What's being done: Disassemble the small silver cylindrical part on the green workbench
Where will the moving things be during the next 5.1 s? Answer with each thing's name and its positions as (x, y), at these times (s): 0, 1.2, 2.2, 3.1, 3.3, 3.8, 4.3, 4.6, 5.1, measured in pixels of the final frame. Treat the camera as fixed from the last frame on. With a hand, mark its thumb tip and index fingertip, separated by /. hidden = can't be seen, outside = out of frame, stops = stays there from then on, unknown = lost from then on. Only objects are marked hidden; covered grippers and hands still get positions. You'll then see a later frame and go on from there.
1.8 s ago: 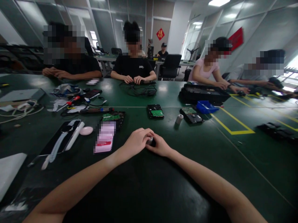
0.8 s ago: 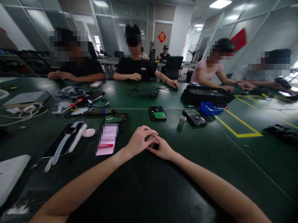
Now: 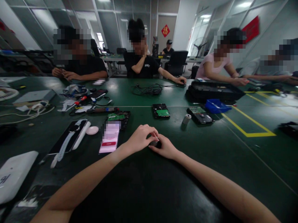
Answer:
left hand: (157, 139)/(158, 138) (155, 137)/(156, 137) (156, 139)/(156, 134) (157, 139)/(156, 133) (155, 138)/(156, 133) (153, 137)/(156, 134) (154, 135)/(156, 133) (147, 133)/(149, 131) (151, 131)/(152, 128)

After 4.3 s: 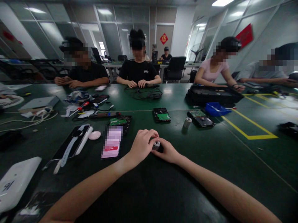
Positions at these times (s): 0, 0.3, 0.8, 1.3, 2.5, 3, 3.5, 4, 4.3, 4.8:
left hand: (156, 138)/(157, 137) (148, 137)/(150, 135) (153, 135)/(153, 132) (157, 142)/(161, 138) (158, 142)/(160, 138) (160, 143)/(162, 139) (154, 142)/(161, 135) (156, 141)/(161, 136) (153, 142)/(160, 136) (154, 137)/(159, 136)

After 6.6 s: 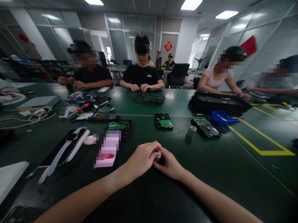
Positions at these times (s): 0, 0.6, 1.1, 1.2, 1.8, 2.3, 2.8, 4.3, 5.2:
left hand: (157, 153)/(161, 153) (158, 152)/(161, 149) (159, 168)/(160, 142) (160, 163)/(161, 146) (162, 162)/(160, 151) (161, 161)/(160, 151) (161, 161)/(160, 151) stops
right hand: (153, 163)/(153, 154) (153, 163)/(152, 153) (159, 158)/(156, 147) (159, 157)/(155, 149) (163, 145)/(161, 144) (164, 149)/(160, 146) (162, 148)/(161, 148) (161, 153)/(160, 155) (159, 154)/(158, 151)

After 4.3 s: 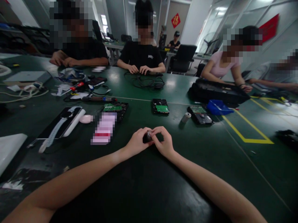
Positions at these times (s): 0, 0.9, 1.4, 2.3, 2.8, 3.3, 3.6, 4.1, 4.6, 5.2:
right hand: (153, 134)/(153, 135) (151, 134)/(151, 131) (153, 130)/(152, 130) (163, 138)/(161, 136) (164, 138)/(162, 137) (163, 136)/(163, 136) (157, 137)/(155, 137) (155, 138)/(154, 133) (156, 137)/(155, 134) (160, 134)/(161, 127)

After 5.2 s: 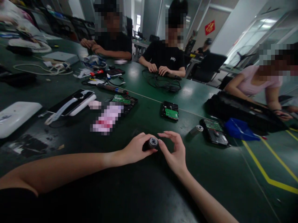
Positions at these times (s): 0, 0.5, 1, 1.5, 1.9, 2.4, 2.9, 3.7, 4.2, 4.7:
left hand: (155, 150)/(157, 142) (156, 150)/(158, 142) (157, 150)/(159, 141) (154, 149)/(160, 141) (154, 149)/(159, 142) (153, 150)/(158, 132) (152, 150)/(159, 140) (151, 146)/(156, 139) (152, 148)/(159, 139) (153, 143)/(156, 141)
right hand: (161, 141)/(165, 133) (168, 138)/(171, 138) (164, 145)/(164, 145) (159, 146)/(159, 148) (160, 145)/(158, 147) (156, 147)/(160, 138) (152, 146)/(154, 138) (152, 148)/(153, 136) (153, 148)/(153, 137) (152, 148)/(152, 139)

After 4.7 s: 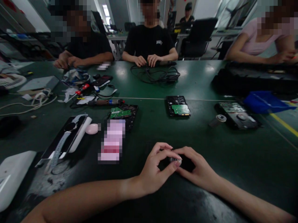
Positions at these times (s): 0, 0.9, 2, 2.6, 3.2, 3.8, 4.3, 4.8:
small silver cylindrical motor: (176, 162) (178, 153) (178, 158) stops
left hand: (177, 163)/(180, 159) (170, 147)/(172, 144) (182, 159)/(182, 155) (163, 141)/(164, 139) (178, 151)/(182, 150) (180, 156)/(183, 152) (130, 119)/(146, 131) (163, 131)/(169, 139)

